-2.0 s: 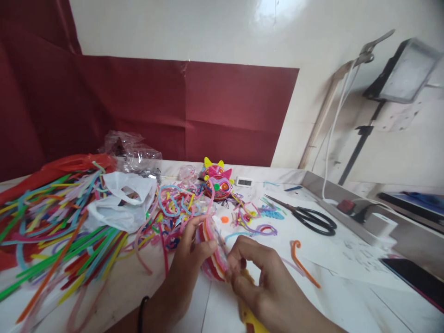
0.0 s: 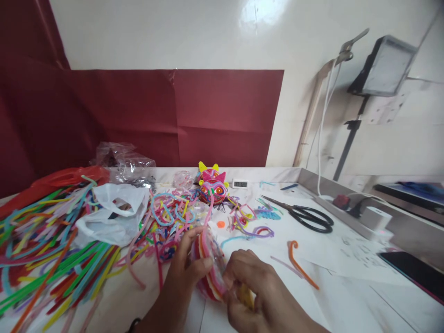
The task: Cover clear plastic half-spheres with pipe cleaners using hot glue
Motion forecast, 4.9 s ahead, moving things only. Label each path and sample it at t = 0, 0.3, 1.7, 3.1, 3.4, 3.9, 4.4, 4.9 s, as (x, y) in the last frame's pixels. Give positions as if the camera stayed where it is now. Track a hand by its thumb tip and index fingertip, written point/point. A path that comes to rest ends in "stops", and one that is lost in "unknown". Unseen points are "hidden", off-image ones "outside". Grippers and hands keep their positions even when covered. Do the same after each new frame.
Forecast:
half-sphere wrapped in colorful pipe cleaners: (210, 265) (211, 266) (208, 270) (205, 265) (205, 259) (216, 270) (218, 275) (218, 267)
pink pipe cleaner: (207, 223) (208, 222) (206, 224) (205, 225) (206, 220) (224, 220) (235, 226) (241, 224)
left hand: (207, 256)/(204, 231) (208, 256)/(205, 231) (211, 258)/(207, 232) (211, 260)/(206, 232) (211, 268)/(207, 234) (212, 290)/(222, 248) (215, 288)/(219, 240) (215, 278)/(224, 238)
right hand: (236, 302)/(230, 297) (237, 302)/(232, 298) (235, 302)/(233, 304) (220, 287)/(227, 301) (218, 276)/(224, 284) (223, 262)/(225, 274) (226, 258)/(229, 271) (225, 264)/(231, 268)

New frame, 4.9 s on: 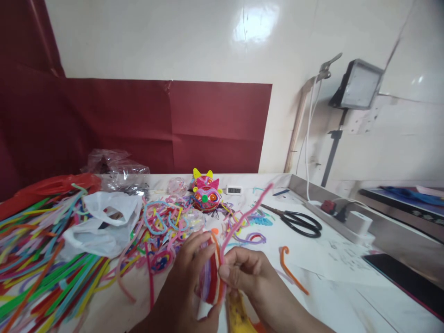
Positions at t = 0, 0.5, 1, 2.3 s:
half-sphere wrapped in colorful pipe cleaners: (210, 276) (202, 267) (202, 268) (199, 265)
pink pipe cleaner: (232, 231) (247, 238) (255, 247) (257, 254)
left hand: (207, 288)/(216, 247) (206, 280)/(203, 237) (206, 282)/(208, 244) (209, 281)/(202, 237)
right hand: (216, 273)/(223, 276) (209, 286)/(214, 285) (215, 293)/(215, 290) (222, 298)/(215, 303)

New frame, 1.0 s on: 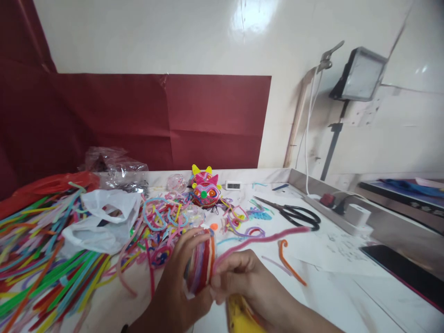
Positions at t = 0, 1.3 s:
left hand: (205, 276)/(207, 240) (208, 275)/(200, 233)
right hand: (213, 287)/(213, 284) (221, 291)/(213, 296)

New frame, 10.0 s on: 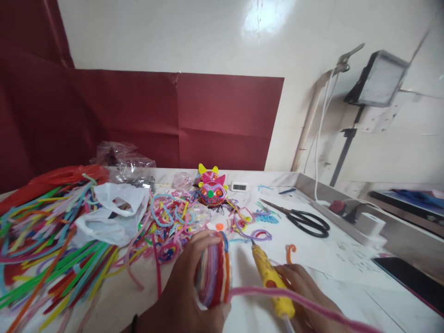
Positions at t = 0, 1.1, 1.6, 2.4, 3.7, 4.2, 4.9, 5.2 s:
half-sphere wrapped in colorful pipe cleaners: (212, 271) (214, 273) (216, 275) (216, 273) (220, 278) stops
pink pipe cleaner: (291, 295) (269, 255) (254, 248) (242, 239) (247, 248) stops
yellow hot glue gun: (272, 280) (265, 308) stops
left hand: (208, 295)/(214, 242) (212, 292)/(217, 244) (209, 297)/(217, 246) (211, 291)/(218, 245) (218, 301)/(225, 247) (216, 305)/(227, 249) stops
right hand: (282, 295)/(268, 271) (238, 270)/(241, 285) (231, 267)/(238, 281) (227, 275)/(242, 269) (237, 281)/(244, 282) (235, 278)/(243, 280) stops

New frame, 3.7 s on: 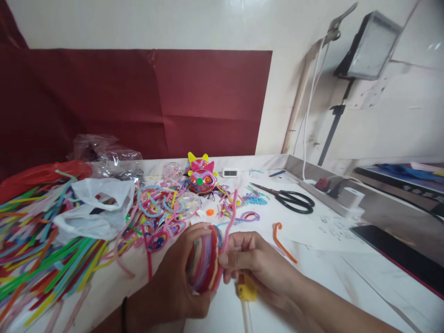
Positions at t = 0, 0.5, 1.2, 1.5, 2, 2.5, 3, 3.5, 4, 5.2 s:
half-sphere wrapped in colorful pipe cleaners: (205, 261) (205, 260) (205, 260) (205, 260) (206, 260) (206, 260) (205, 250) stops
pink pipe cleaner: (228, 231) (228, 231) (228, 231) (227, 232) (228, 232) (228, 231) (227, 237) (223, 244) (223, 246) (228, 244)
left hand: (204, 281)/(208, 232) (203, 284)/(210, 234) (203, 285)/(210, 234) (204, 286)/(210, 234) (204, 284)/(211, 233) (205, 286)/(209, 232) (215, 269)/(207, 225) (214, 275)/(209, 229) stops
right hand: (217, 263)/(225, 263) (215, 260)/(225, 260) (215, 258)/(225, 261) (216, 258)/(225, 261) (217, 259)/(227, 260) (217, 256)/(226, 258) (209, 276)/(219, 275) (203, 294)/(215, 282) (202, 292)/(212, 284) (207, 272)/(210, 287)

